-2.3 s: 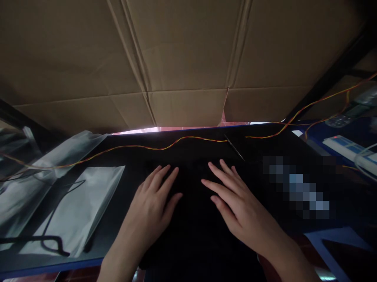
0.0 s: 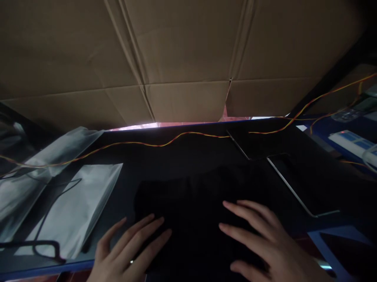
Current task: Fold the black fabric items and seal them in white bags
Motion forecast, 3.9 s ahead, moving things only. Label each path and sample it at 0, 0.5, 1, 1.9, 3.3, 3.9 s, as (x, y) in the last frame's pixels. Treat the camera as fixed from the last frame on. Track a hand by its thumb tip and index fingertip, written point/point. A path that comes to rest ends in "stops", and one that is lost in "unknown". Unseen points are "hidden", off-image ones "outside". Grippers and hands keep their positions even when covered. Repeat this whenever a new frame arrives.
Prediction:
black fabric item: (193, 219) (192, 210) (191, 205) (189, 214) (194, 205) (195, 203)
left hand: (156, 268)/(166, 235) (150, 221)/(160, 190) (157, 219)/(179, 201) (175, 226)/(185, 208) (171, 223)/(183, 214) (186, 204)/(196, 187)
right hand: (232, 251)/(220, 224) (228, 200)/(221, 194) (214, 214)/(200, 208) (220, 197)/(214, 186) (220, 196)/(202, 184) (212, 194)/(192, 178)

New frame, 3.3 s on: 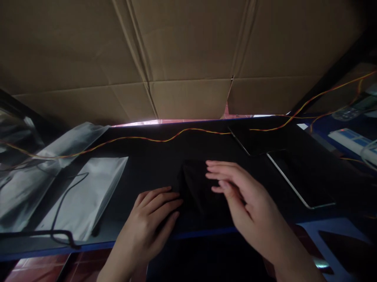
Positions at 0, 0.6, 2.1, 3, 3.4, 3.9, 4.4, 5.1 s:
black fabric item: (196, 192) (197, 190) (204, 192) (203, 216) (197, 208) (192, 215) (185, 211) (175, 214)
white translucent zip bag: (86, 198) (86, 198) (159, 204) (145, 209) (158, 212) (162, 212) (163, 208) (167, 215)
left hand: (174, 210)/(184, 203) (188, 193)/(198, 178) (169, 227)/(179, 203) (139, 208)/(149, 187) (169, 205)/(178, 187) (166, 206)/(172, 187) (171, 212)/(168, 179) (186, 244)/(170, 178)
right hand: (220, 183)/(204, 172) (213, 184)/(194, 168) (186, 220)/(172, 216) (225, 243)/(198, 225) (213, 216)/(186, 200) (179, 253)/(166, 214) (173, 221)/(166, 210) (166, 223)/(159, 223)

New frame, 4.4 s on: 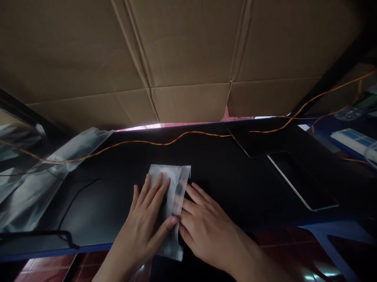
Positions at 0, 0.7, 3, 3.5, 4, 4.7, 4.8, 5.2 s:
black fabric item: (186, 213) (176, 216) (175, 220) (103, 185) (83, 195) stops
white translucent zip bag: (164, 210) (167, 216) (175, 220) (104, 186) (85, 197) stops
left hand: (172, 214)/(169, 182) (187, 245)/(171, 180) (182, 244)/(180, 215) (130, 201)/(121, 183) unknown
right hand: (174, 223)/(168, 212) (167, 225)/(161, 225) (220, 194)/(213, 181) (223, 193)/(216, 177) (221, 193)/(214, 181) unknown

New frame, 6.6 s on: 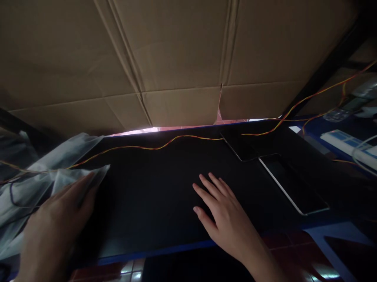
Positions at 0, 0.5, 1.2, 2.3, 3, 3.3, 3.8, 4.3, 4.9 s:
black fabric item: (65, 204) (154, 225) (156, 227) (158, 227) (192, 199) (216, 191) (211, 194) (188, 210) (190, 212)
white translucent zip bag: (66, 204) (154, 225) (156, 227) (153, 227) (125, 218) (100, 217) (59, 214) (56, 216) (56, 216)
left hand: (96, 187)/(92, 174) (177, 215)/(179, 195) (172, 205)/(181, 184) (166, 194)/(171, 174) (144, 196)/(143, 176) unknown
right hand: (196, 207)/(191, 185) (197, 207)/(192, 186) (193, 188)/(192, 194) (191, 214)/(182, 198) (195, 190)/(191, 181) (229, 190)/(232, 175) (202, 200)/(204, 181) (197, 204)/(189, 192) (245, 191)/(244, 175)

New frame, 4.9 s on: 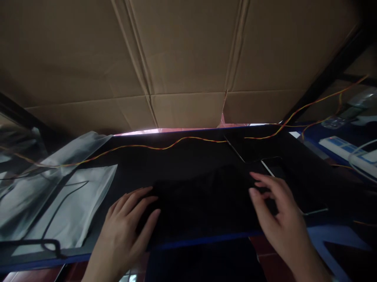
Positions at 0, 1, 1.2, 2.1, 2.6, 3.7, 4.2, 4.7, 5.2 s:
black fabric item: (201, 205) (196, 200) (194, 202) (194, 208) (194, 200) (195, 206) (194, 203) (197, 201) (203, 199)
left hand: (155, 212)/(160, 200) (148, 180)/(151, 176) (168, 189)/(173, 178) (177, 201)/(175, 173) (154, 172)/(159, 168) (155, 226)/(169, 200) (165, 201)/(170, 190) (176, 207)/(188, 191) (164, 204)/(175, 186)
right hand: (250, 189)/(249, 174) (240, 161)/(241, 157) (228, 175)/(221, 165) (211, 189)/(212, 166) (234, 165)/(225, 162) (230, 203)/(220, 193) (222, 194)/(229, 207) (214, 199)/(205, 199) (250, 186)/(256, 178)

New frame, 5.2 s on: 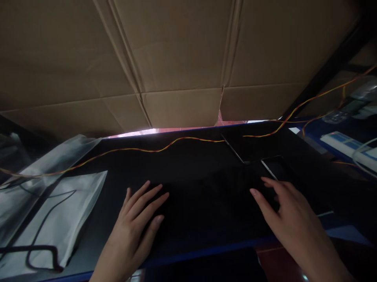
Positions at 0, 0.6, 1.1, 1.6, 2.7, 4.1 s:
black fabric item: (200, 208) (193, 209) (201, 209) (204, 205) (195, 210) (192, 213)
white translucent zip bag: (59, 221) (59, 221) (59, 221) (59, 221) (59, 221) (127, 227)
left hand: (158, 214)/(170, 194) (168, 225)/(176, 205) (166, 226)/(176, 206) (164, 231)/(175, 211) (183, 213)/(193, 186) (133, 249)/(149, 217)
right hand: (252, 191)/(258, 181) (226, 200)/(219, 194) (229, 192)/(227, 178) (242, 186)/(247, 183) (201, 200)/(189, 188) (173, 238)/(154, 231)

